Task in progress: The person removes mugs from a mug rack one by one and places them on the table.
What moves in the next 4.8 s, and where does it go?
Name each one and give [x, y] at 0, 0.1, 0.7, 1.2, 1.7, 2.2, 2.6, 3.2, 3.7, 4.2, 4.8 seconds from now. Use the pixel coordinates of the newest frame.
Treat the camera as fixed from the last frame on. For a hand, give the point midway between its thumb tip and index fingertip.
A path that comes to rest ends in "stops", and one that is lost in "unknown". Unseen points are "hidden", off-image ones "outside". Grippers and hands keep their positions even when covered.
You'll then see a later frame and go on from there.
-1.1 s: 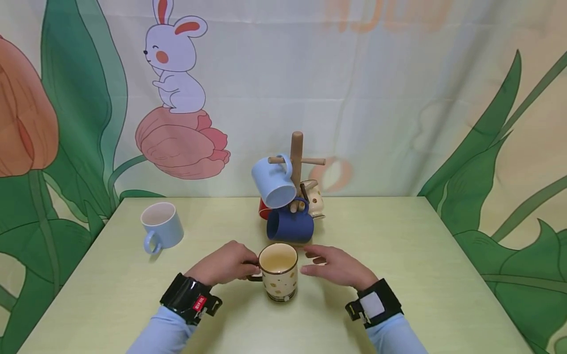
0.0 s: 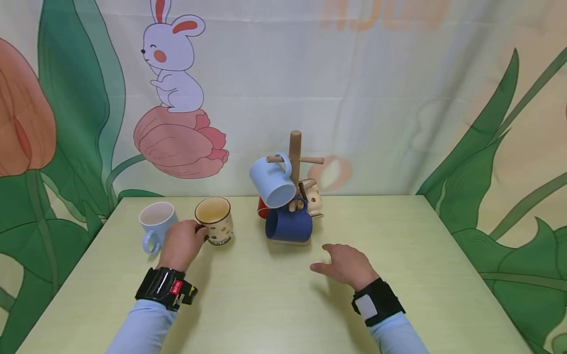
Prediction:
cream patterned mug with brown rim: [215, 221] [210, 220] [198, 220] [196, 221] [195, 222] [189, 216] stops
left hand: [209, 226] [205, 226] [193, 223] [192, 224] [194, 224] [193, 224] [194, 208] [230, 183] [259, 165] [270, 163] [272, 165]

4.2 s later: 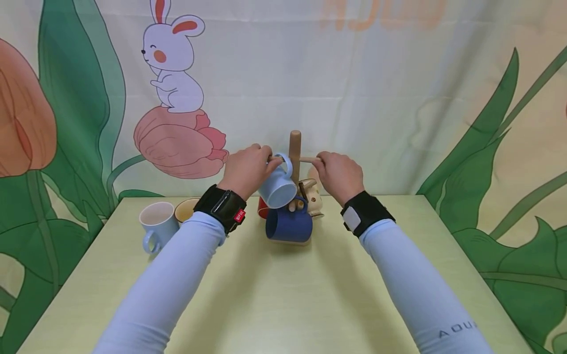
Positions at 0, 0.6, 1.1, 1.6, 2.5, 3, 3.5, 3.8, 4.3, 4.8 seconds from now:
left hand: [270, 163] [272, 165] [271, 165] [271, 165] [273, 166] [276, 169] [279, 170] [281, 173] [282, 172] [276, 173]

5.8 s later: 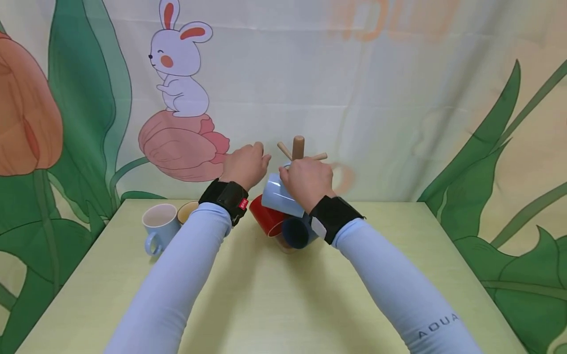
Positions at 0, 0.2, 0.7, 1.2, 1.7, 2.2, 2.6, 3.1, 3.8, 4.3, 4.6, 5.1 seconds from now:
light blue mug: [280, 195] [280, 195] [280, 195] [289, 199] [292, 195] [304, 193] [306, 195] [305, 195] [308, 194] [311, 192] stops
wooden mug rack: [298, 155] [298, 154] [298, 156] [299, 157] [298, 156] [299, 163] [299, 165] [299, 168] [298, 171] stops
left hand: [262, 160] [265, 157] [269, 153] [275, 156] [275, 157] [273, 160] [273, 162] [274, 164] [274, 166] stops
right hand: [284, 178] [284, 178] [286, 179] [290, 179] [295, 179] [301, 175] [304, 176] [305, 176] [309, 171] stops

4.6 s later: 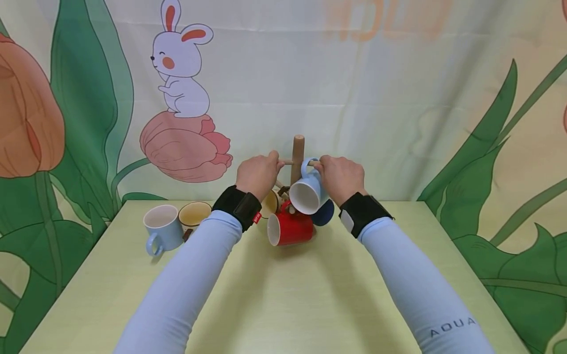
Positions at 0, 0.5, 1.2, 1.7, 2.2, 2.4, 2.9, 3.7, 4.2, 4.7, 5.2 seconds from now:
left hand: [273, 167] [273, 169] [275, 171] [275, 171] [274, 171] [272, 172] [263, 181] [252, 226] [249, 231] [249, 232] [252, 235]
right hand: [308, 169] [308, 168] [308, 165] [309, 166] [310, 165] [310, 163] [322, 167] [316, 192] [308, 192] [304, 192] [310, 190]

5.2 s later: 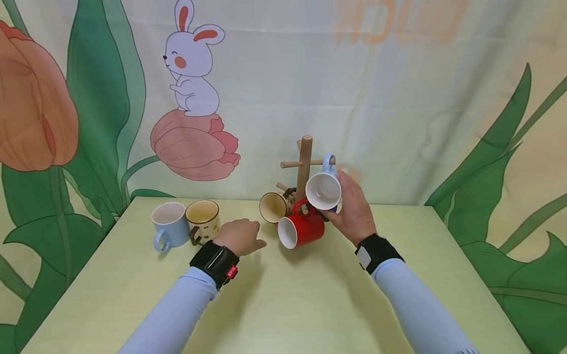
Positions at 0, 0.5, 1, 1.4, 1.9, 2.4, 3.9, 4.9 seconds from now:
light blue mug: [324, 188] [344, 193] [346, 219] [338, 238] [319, 258] [313, 280] [286, 263] [248, 220]
left hand: [257, 234] [258, 234] [263, 235] [269, 235] [285, 235] [289, 256] [259, 256] [232, 229]
right hand: [316, 191] [330, 193] [331, 214] [324, 229] [309, 245] [301, 264] [322, 252] [326, 259]

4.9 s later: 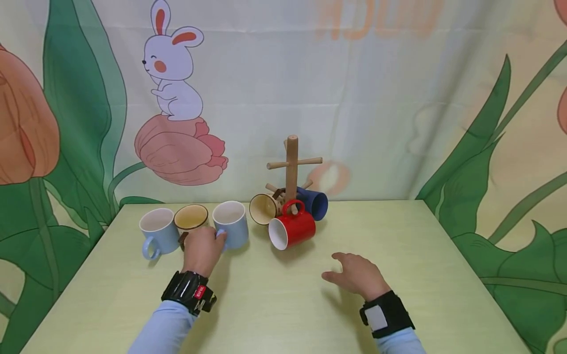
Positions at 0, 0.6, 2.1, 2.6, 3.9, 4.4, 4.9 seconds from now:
left hand: [223, 232] [223, 232] [223, 228] [228, 215] [262, 187] [266, 184] [269, 189]
right hand: [318, 258] [319, 258] [317, 258] [318, 255] [294, 220] [287, 213] [286, 211]

